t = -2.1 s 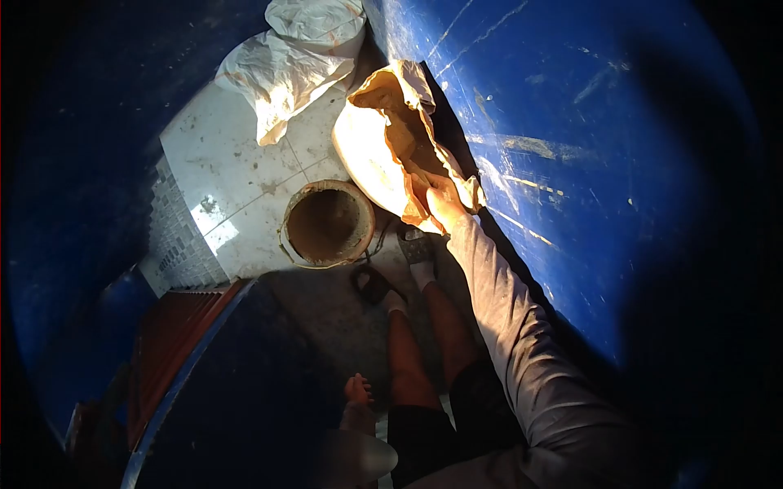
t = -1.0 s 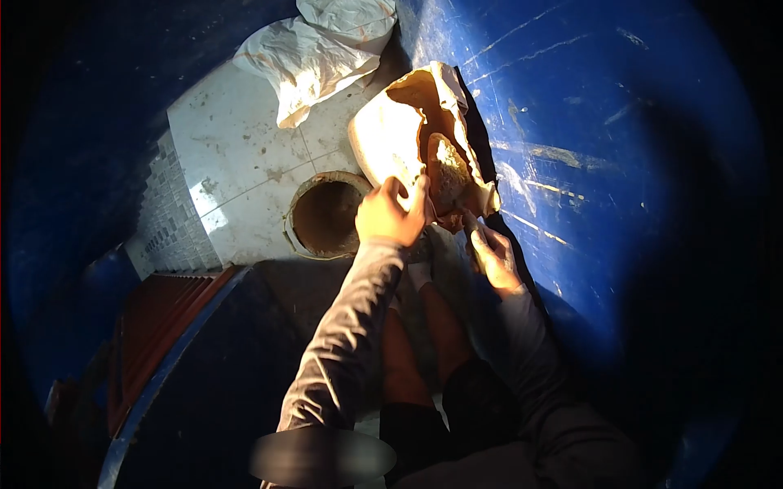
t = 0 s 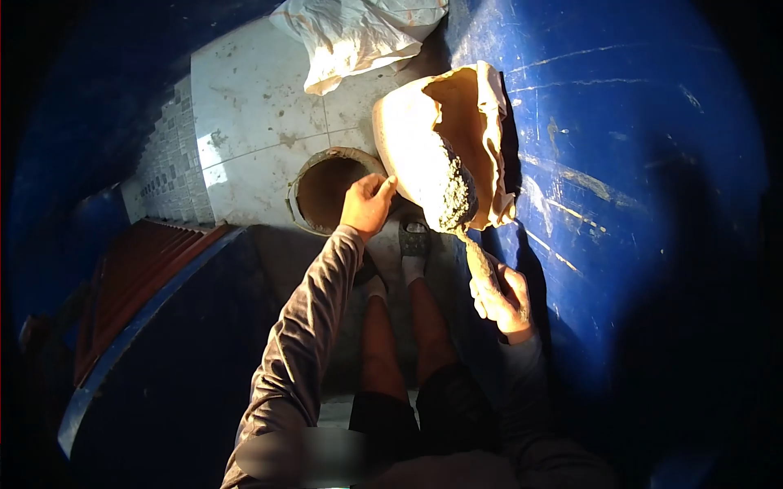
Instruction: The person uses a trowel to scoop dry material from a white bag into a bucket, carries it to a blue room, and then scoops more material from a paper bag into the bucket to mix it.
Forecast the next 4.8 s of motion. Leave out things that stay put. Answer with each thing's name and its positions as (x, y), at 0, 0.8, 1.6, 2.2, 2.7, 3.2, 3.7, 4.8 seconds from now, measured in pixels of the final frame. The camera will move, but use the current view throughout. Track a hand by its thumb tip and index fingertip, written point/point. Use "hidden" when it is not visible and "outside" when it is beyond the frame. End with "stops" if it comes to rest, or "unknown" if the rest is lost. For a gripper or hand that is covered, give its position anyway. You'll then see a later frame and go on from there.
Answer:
pointed trowel with wooden handle: (460, 227) (355, 202) (374, 218) (467, 159) (476, 134) (478, 124) (485, 118) (466, 158)
left hand: (395, 181)/(390, 195) (339, 362)/(339, 368) (333, 316)/(334, 324) (442, 162)/(413, 165) (407, 166)/(400, 168) (410, 133)/(404, 135) (416, 129)/(404, 135) (390, 104)/(401, 118)
right hand: (483, 278)/(473, 257) (358, 219)/(366, 213) (396, 264)/(397, 241) (470, 204)/(484, 174) (466, 183)/(478, 159) (471, 162)/(477, 156) (479, 160)/(486, 141) (462, 191)/(476, 178)

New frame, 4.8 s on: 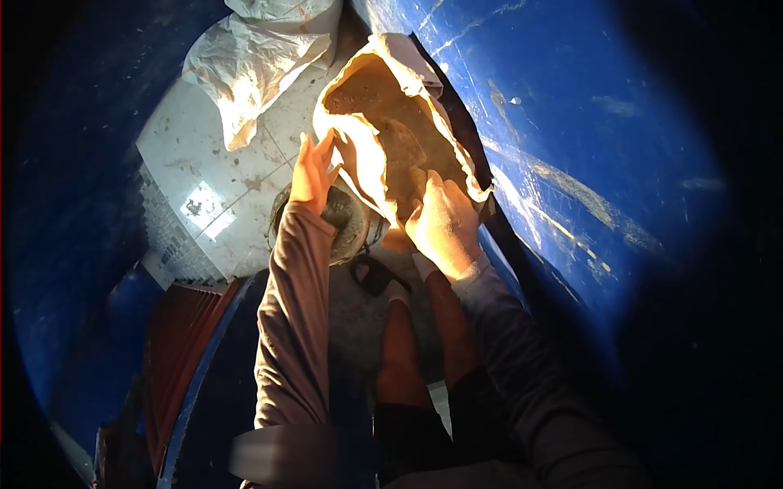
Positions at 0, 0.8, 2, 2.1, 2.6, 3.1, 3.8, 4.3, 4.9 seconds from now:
pointed trowel with wooden handle: (412, 161) (391, 165) (380, 154) (383, 155) (394, 158) (407, 214) (320, 243) (315, 218) (327, 219)
left hand: (304, 134)/(332, 133) (340, 183)/(333, 198) (345, 185)/(343, 200) (348, 186)/(346, 203) (339, 221)/(347, 245) (344, 306)/(349, 318) (353, 339)/(358, 349) (361, 357)/(367, 364) (361, 352)/(366, 360)
right hand: (420, 204)/(433, 182) (391, 175)/(410, 179) (392, 175)/(401, 198) (399, 184)/(407, 205) (413, 198)/(409, 207) (447, 282)/(442, 284) (344, 269)/(357, 268) (337, 237)/(337, 234) (344, 240)/(345, 234)

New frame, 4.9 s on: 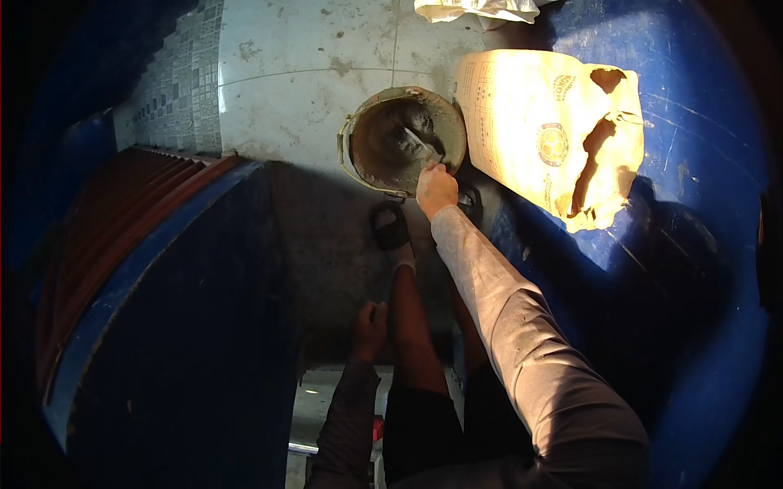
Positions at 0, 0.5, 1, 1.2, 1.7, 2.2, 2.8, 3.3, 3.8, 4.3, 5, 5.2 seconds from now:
pointed trowel with wooden handle: (426, 145) (484, 159) (607, 167) (563, 130) (550, 130) (590, 153) (633, 205) (479, 176) (428, 135) (446, 145) (416, 354) (364, 442)
cement-coated bucket with wire handle: (404, 142) (404, 142) (404, 142) (404, 142) (404, 142) (404, 142) (404, 142) (404, 142) (404, 142) (406, 142) (339, 420) outside
left hand: (383, 304)/(379, 315) (402, 285)/(401, 300) (575, 207)/(558, 215) (556, 219)/(543, 228) (442, 283)/(437, 295) (428, 283)/(426, 294) (415, 283)/(413, 297) (401, 279)/(399, 292) (368, 218)/(358, 220) (359, 159)/(358, 165) outside outside
right hand: (430, 175)/(434, 170) (500, 230)/(510, 198) (587, 219)/(606, 197) (551, 149)/(555, 149) (544, 153)/(539, 162) (585, 185)/(575, 179) (635, 266)/(622, 249) (499, 230)/(489, 210) (435, 171)/(442, 157) (462, 198)/(464, 163) (425, 395)/(433, 370) (392, 466)/(390, 452)

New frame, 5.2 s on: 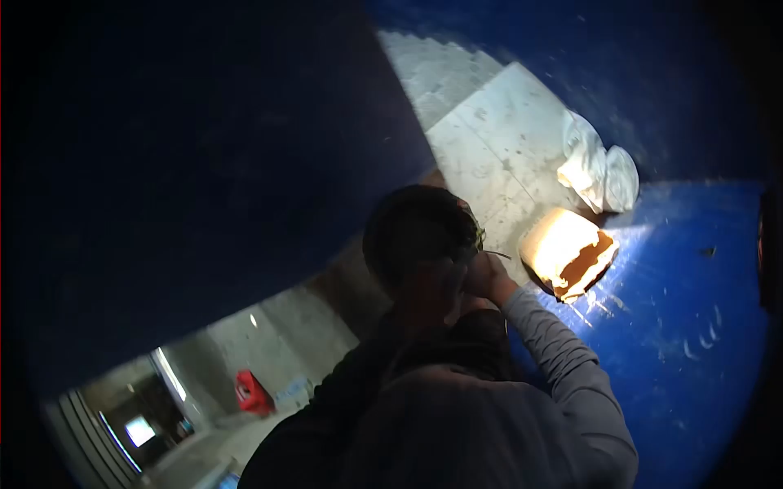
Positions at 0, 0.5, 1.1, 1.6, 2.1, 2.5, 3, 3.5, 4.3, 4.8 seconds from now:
pointed trowel with wooden handle: (457, 260) (309, 296) (265, 389) (251, 422) (217, 427) (192, 411) (176, 399) (164, 397) stops
cement-coated bucket with wire handle: (422, 240) (283, 339) (225, 428) (249, 438) (221, 433) (196, 418) (181, 404) (173, 403) (167, 402) (166, 405)
left hand: (468, 276)/(452, 278) (252, 360)/(261, 363) (207, 432)/(217, 438) (216, 433)/(223, 436) (207, 440)/(213, 445) (184, 425)/(190, 428) (171, 411)/(176, 415) (164, 412)/(168, 415) stops
right hand: (464, 276)/(468, 269) (339, 319)/(339, 311) (232, 412)/(232, 407) (250, 421)/(251, 413) (213, 425)/(217, 421) (191, 406)/(190, 406) (176, 396)/(174, 397) (163, 392)/(162, 391) stops

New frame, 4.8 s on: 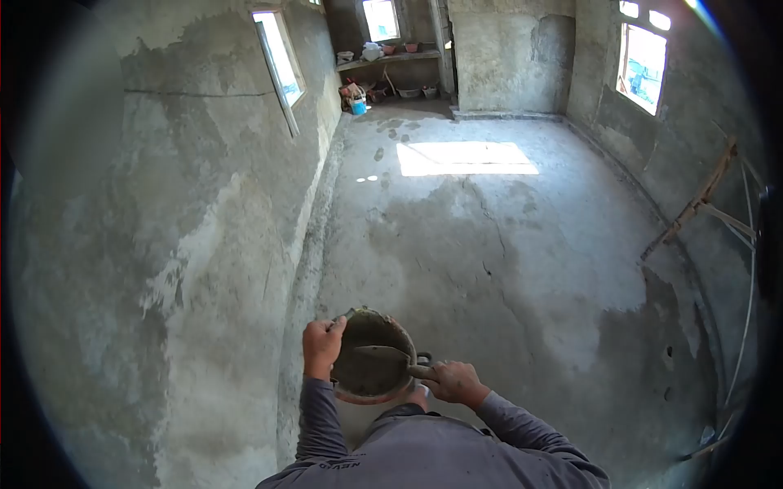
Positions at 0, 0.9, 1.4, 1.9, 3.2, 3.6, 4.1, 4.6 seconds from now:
pointed trowel with wooden handle: (399, 363) (428, 161) (420, 126) (423, 99) (423, 67) (413, 63) (408, 58) (403, 48)
cement-coated bucket with wire handle: (369, 357) (413, 143) (410, 109) (415, 86) (416, 56) (408, 55) (403, 50) (398, 43)
left hand: (342, 318)/(335, 337) (398, 136)/(393, 146) (405, 103)/(401, 110) (407, 83)/(403, 87) (412, 56)/(409, 58) (405, 53)/(403, 56) (401, 49)/(399, 51) (396, 40)/(395, 42)
right hand: (425, 383)/(440, 376) (444, 167)/(451, 170) (433, 130)/(435, 133) (433, 100)/(435, 103) (429, 67)/(432, 69) (419, 63)/(421, 64) (412, 57)/(415, 59) (408, 48)/(409, 49)

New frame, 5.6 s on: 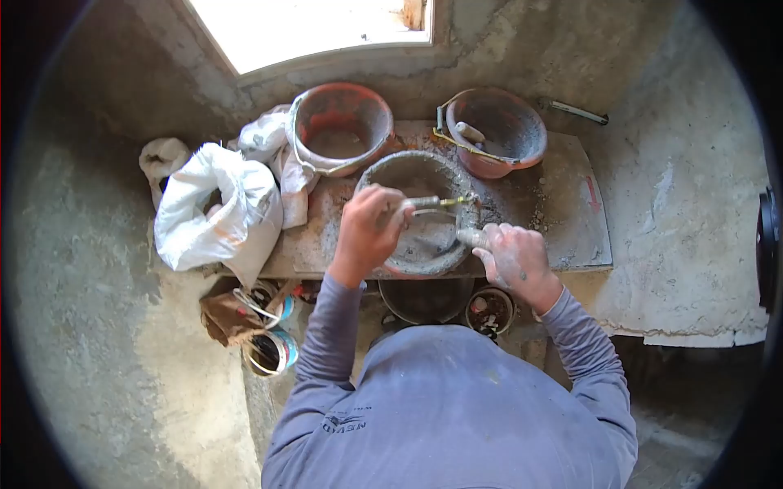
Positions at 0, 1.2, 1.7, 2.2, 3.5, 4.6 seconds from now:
pointed trowel with wooden handle: (450, 227) (425, 198) (420, 224) (419, 200) (439, 225) (432, 207)
left hand: (410, 208)/(403, 200) (364, 233)/(371, 237) (363, 233)/(369, 238) (365, 235)/(369, 245) (354, 228)/(360, 218) (361, 230)/(369, 231)
right hand: (480, 255)/(494, 244) (442, 211)/(449, 206) (448, 234)/(452, 232) (444, 211)/(446, 208) (456, 218)/(456, 232) (452, 228)/(457, 230)

